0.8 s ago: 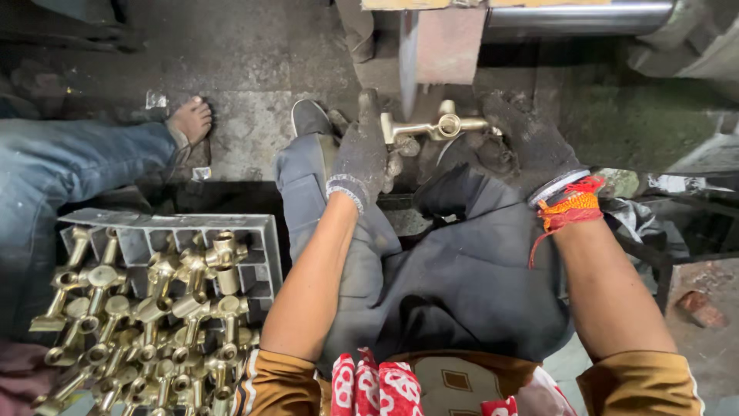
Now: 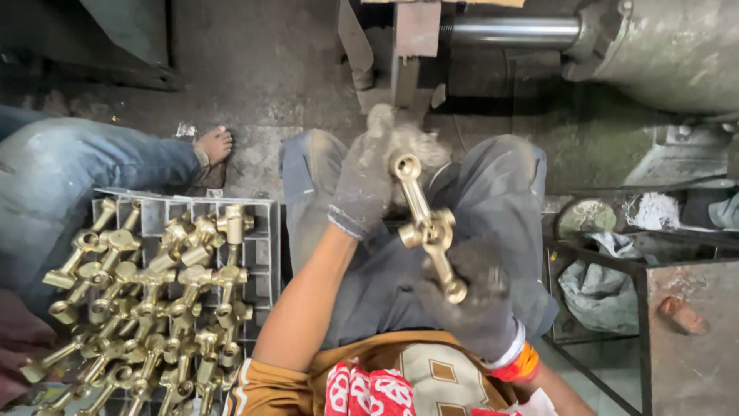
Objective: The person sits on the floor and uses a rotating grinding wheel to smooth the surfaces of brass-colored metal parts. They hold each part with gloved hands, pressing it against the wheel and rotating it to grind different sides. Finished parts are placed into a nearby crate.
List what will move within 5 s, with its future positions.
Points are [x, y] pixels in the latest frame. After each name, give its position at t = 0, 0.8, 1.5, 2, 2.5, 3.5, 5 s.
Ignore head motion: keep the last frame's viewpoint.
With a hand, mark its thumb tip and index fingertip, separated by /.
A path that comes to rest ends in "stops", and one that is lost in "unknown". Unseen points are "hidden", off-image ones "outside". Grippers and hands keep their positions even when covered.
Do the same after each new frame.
brass faucet body: [430, 229] [449, 281] [440, 177] [428, 135] [442, 135] [431, 129] [439, 130]
left hand: [387, 139]/[393, 119] [447, 174]/[449, 153] [383, 115]/[408, 149] [386, 119]/[401, 137] [395, 127]/[418, 145] [386, 116]/[406, 133] [393, 115]/[413, 129]
right hand: [423, 282]/[434, 270] [417, 359]/[438, 331] [461, 210]/[465, 207] [453, 126]/[451, 136] [464, 133]/[463, 136] [451, 135]/[452, 135] [455, 134]/[460, 133]

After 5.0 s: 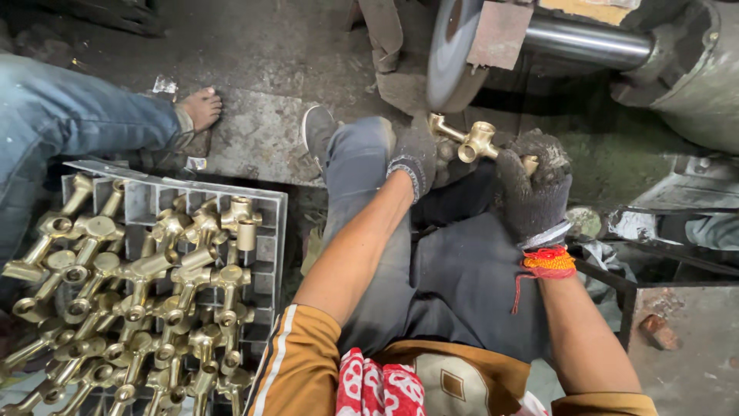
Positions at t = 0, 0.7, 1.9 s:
brass faucet body: [478, 141] [481, 141] [500, 302]
left hand: [422, 110]/[442, 130] [425, 116]/[443, 139] [488, 351]/[487, 262]
right hand: [504, 155]/[509, 154] [514, 159]/[518, 158] [531, 301]/[506, 280]

